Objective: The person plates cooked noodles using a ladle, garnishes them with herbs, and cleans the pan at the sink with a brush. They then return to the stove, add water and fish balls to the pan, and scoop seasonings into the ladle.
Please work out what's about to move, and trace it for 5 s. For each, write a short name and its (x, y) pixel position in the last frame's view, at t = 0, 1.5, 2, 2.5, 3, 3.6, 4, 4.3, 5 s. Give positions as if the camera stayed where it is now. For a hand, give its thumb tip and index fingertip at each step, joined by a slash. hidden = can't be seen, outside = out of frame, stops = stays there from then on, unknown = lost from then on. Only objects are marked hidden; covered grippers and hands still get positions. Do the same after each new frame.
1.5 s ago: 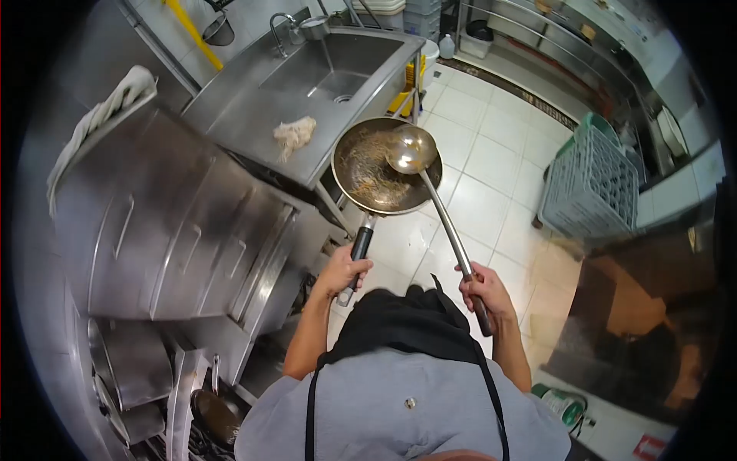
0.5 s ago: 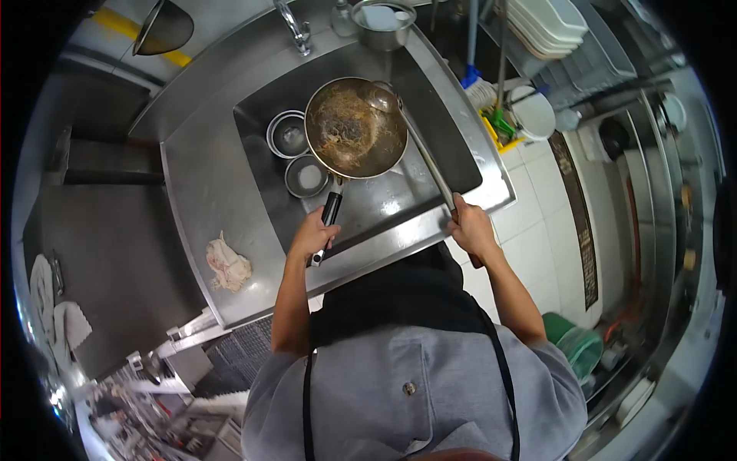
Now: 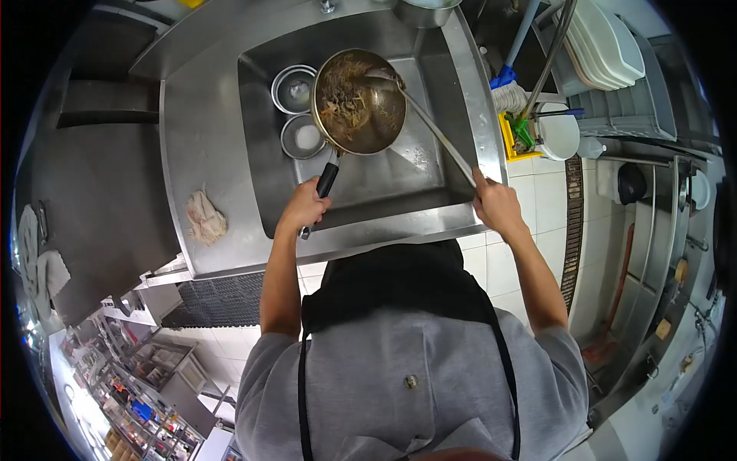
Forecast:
frying pan with black handle: (358, 103) (376, 96) stops
long steel ladle with wooden handle: (432, 129) (402, 162) (398, 135) (385, 120) (361, 131) (380, 145) (397, 122) (403, 126) (397, 128)
chrome swivel faucet: (328, 6) (328, 6) (328, 6) outside stops
left hand: (329, 200)/(324, 192) (334, 62)/(327, 53) (357, 22)/(353, 0) (349, 15)/outside (276, 66)/(275, 59) (261, 105)/(261, 100) (315, 64)/(313, 64) (371, 47)/(368, 59) (356, 57)/(348, 62)
right hand: (478, 203)/(477, 177) (423, 241)/(421, 231) (412, 199)/(413, 192) (400, 179)/(401, 174) (380, 174)/(374, 169) (405, 196)/(406, 186) (450, 210)/(448, 180) (469, 199)/(465, 171) (479, 182)/(456, 153)

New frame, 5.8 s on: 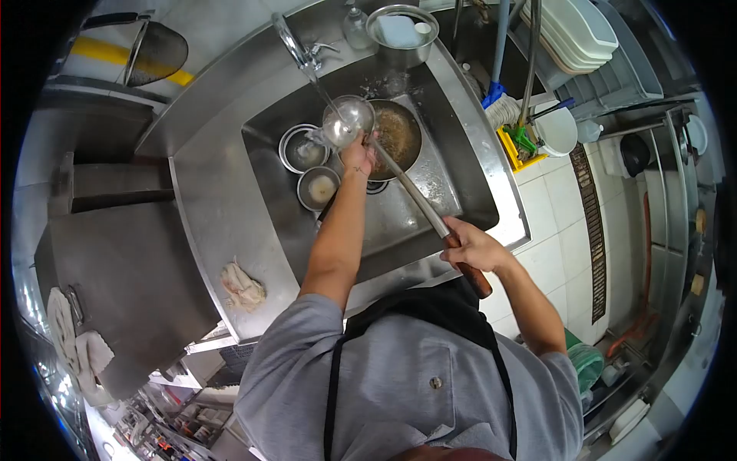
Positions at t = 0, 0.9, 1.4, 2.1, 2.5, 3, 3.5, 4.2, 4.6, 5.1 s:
long steel ladle with wooden handle: (405, 184) (390, 163) (457, 151) (450, 201) (325, 301) (275, 395) (232, 444) (242, 431) (194, 423) (154, 413)
left hand: (354, 131)/(357, 128) (342, 113)/(347, 116) (332, 48)/(336, 53) (280, 242)/(264, 230) (339, 381)/(322, 381) (324, 422)/(316, 420) (268, 439)/(271, 435) (248, 428)/(248, 428) (197, 421)/(198, 420) (180, 420)/(185, 422)
right hand: (447, 258)/(441, 237) (423, 243)/(415, 209) (475, 253)/(480, 214) (495, 259)/(489, 226) (418, 342)/(408, 329) (304, 392)/(301, 389) (241, 435)/(244, 433) (197, 396)/(198, 396) (187, 402)/(188, 400) (164, 410)/(164, 408)

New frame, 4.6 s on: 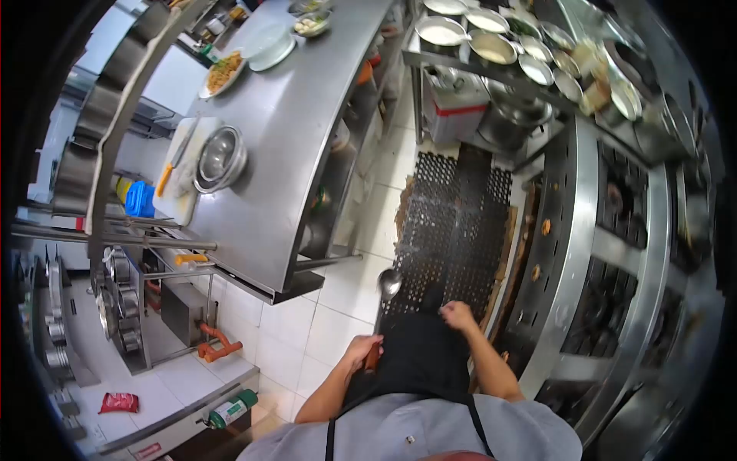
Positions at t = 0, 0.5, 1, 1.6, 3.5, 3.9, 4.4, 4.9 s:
long steel ladle with wooden handle: (380, 319) (532, 213) (548, 436) outside hidden hidden hidden hidden
left hand: (382, 338)/(382, 345) (413, 202)/(397, 208) (501, 364)/(496, 356) outside unknown
right hand: (441, 309)/(443, 310) (492, 273)/(495, 265) (523, 416)/(522, 421) outside unknown

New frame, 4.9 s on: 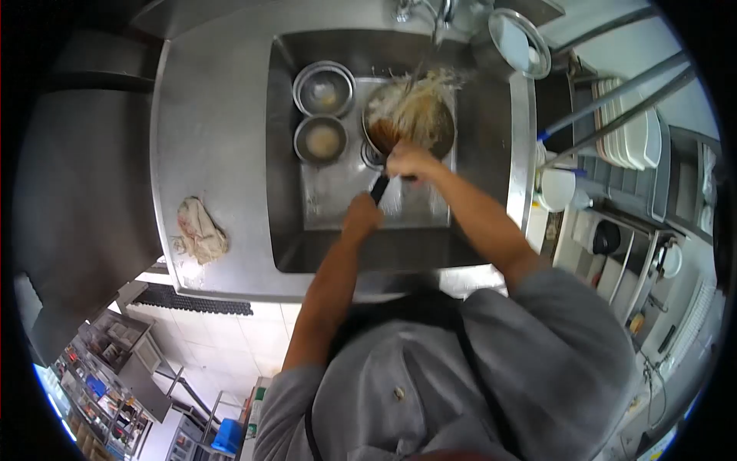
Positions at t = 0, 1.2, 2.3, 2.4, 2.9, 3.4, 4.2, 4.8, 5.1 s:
frying pan with black handle: (409, 123) (400, 131) (394, 136) (396, 135) (391, 138) (378, 138) (380, 141) (386, 142) (378, 141)
bamboo wok brush: (391, 143) (421, 166) (400, 127) (395, 167) (417, 164) (405, 152) (414, 140) (394, 140) (387, 151)
left hand: (376, 213)/(366, 206) (365, 208)/(362, 203) (348, 214)/(344, 210) (349, 212)/(344, 207) (340, 205)/(336, 201) (346, 202)/(342, 194) (341, 205)/(336, 201) (339, 210)/(338, 204) (349, 213)/(348, 205)
right hand: (393, 156)/(395, 152) (468, 205)/(450, 175) (417, 167)/(417, 157) (420, 164)/(420, 155) (447, 165)/(438, 144) (445, 139)/(421, 127) (429, 189)/(423, 168) (449, 163)/(422, 146) (441, 160)/(413, 151)

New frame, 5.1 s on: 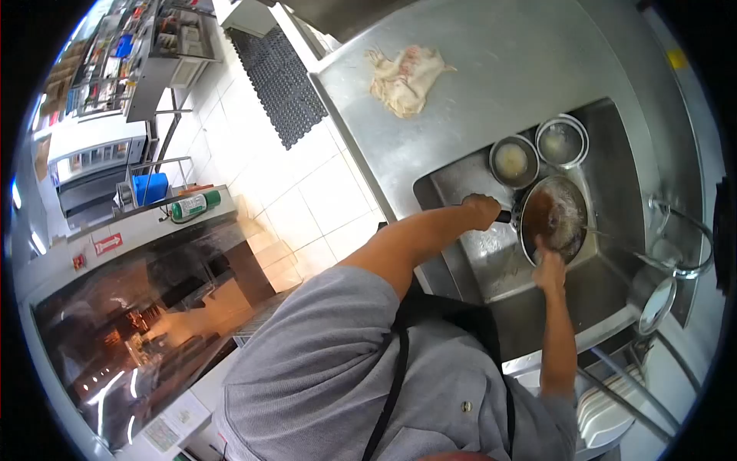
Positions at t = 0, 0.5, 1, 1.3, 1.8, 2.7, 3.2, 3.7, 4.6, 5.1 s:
frying pan with black handle: (553, 221) (552, 233) (551, 231) (553, 235) (553, 229) (608, 261) (591, 237) (602, 238) (581, 255) (605, 281)
bamboo wok brush: (540, 228) (549, 242) (564, 245) (567, 218) (544, 275) (532, 317) (614, 306) (642, 275) (560, 323) (560, 389)
left hand: (479, 220)/(484, 214) (477, 218)/(480, 213) (477, 205)/(480, 200) (476, 215)/(481, 209) (488, 190)/(489, 185) (614, 202)/(616, 197) (510, 181)/(520, 175) (508, 176)/(516, 171) (499, 198)/(512, 194) (577, 145)/(589, 150)
right hand: (552, 279)/(549, 251) (567, 286)/(560, 256) (562, 287)/(564, 267) (541, 216)/(554, 213) (547, 299)/(553, 269) (502, 350)/(529, 334) (574, 348)/(606, 337) (621, 323)/(635, 304) (560, 360)/(567, 341) (517, 429)/(546, 416)

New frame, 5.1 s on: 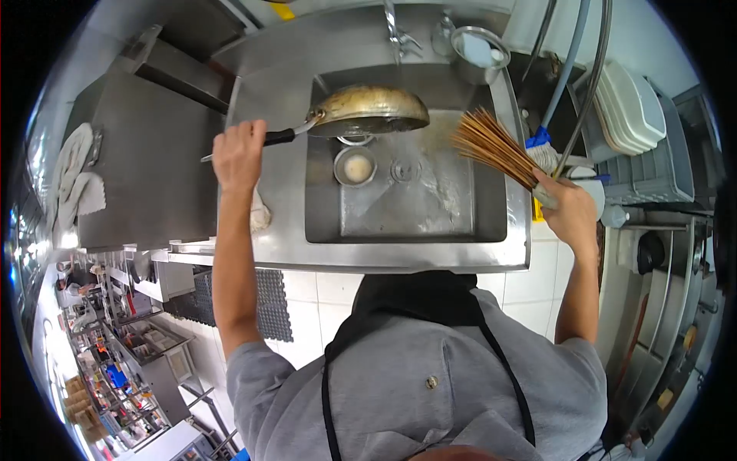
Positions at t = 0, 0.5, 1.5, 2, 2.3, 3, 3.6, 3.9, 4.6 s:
frying pan with black handle: (368, 112) (182, 196) (213, 359) (193, 397) (185, 392) (157, 353) (103, 272) (100, 267) hidden
glass lid with black knob: hidden hidden hidden (89, 200) (89, 200) (84, 209) (105, 161) (91, 234) (193, 282)
left hand: (253, 136)/(255, 130) (129, 339)/(127, 340) (232, 438)/(229, 437) (217, 448)/(216, 449) (205, 434)/(204, 435) (168, 380)/(170, 381) (114, 293)/(113, 294) (113, 287)/(115, 288) (193, 370)/(195, 374)

